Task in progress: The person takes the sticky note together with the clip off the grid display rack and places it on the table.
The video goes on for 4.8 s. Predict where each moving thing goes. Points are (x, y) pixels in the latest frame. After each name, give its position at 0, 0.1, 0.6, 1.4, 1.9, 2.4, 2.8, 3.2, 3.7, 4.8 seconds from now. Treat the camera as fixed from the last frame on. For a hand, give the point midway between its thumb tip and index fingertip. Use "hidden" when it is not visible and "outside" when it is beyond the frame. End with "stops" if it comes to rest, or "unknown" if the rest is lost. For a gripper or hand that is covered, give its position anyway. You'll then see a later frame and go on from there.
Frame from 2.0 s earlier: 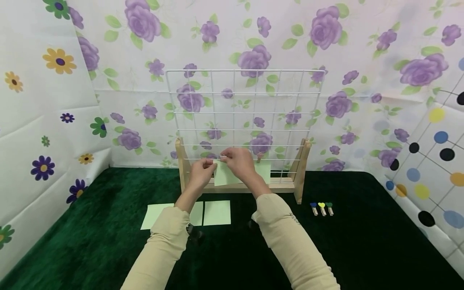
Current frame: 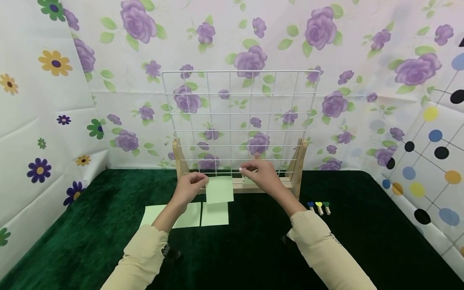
light green sticky note: (220, 189) (222, 193) (230, 203) (244, 208) (246, 210) stops
wooden clip with white heart: (242, 172) (245, 174) (264, 179) (294, 191) (322, 195) (334, 200) (335, 205) stops
left hand: (206, 178) (207, 180) (215, 191) (228, 196) (232, 198) (232, 199) (231, 199) (231, 199) (229, 197) (233, 174)
right hand: (238, 169) (241, 170) (258, 176) (288, 185) (313, 188) (324, 194) (326, 199) (326, 201) (327, 197) (296, 172)

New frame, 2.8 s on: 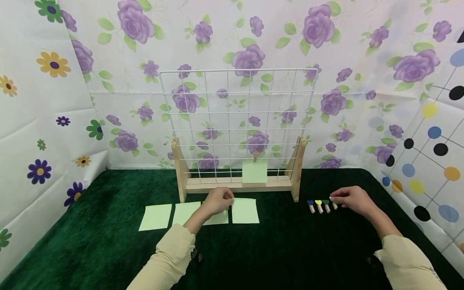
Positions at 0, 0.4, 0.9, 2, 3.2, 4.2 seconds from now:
left hand: (231, 198) (231, 198) (229, 196) (233, 173) (240, 164) (245, 170)
right hand: (325, 197) (325, 200) (326, 195) (295, 171) (256, 154) (250, 153)

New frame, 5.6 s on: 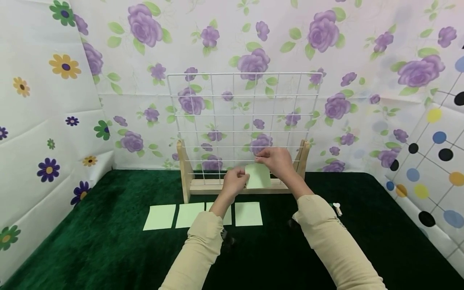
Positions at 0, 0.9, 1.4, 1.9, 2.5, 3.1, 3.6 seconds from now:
light green sticky note: (257, 176) (256, 182) (255, 190) (260, 201) (270, 205) (276, 210) (278, 211)
wooden clip with pink heart: (257, 160) (262, 161) (269, 168) (288, 181) (314, 191) (339, 197) (343, 207)
left hand: (246, 174) (243, 177) (243, 183) (248, 191) (256, 198) (263, 201) (264, 202)
right hand: (253, 159) (257, 159) (264, 165) (282, 177) (307, 186) (330, 191) (336, 200)

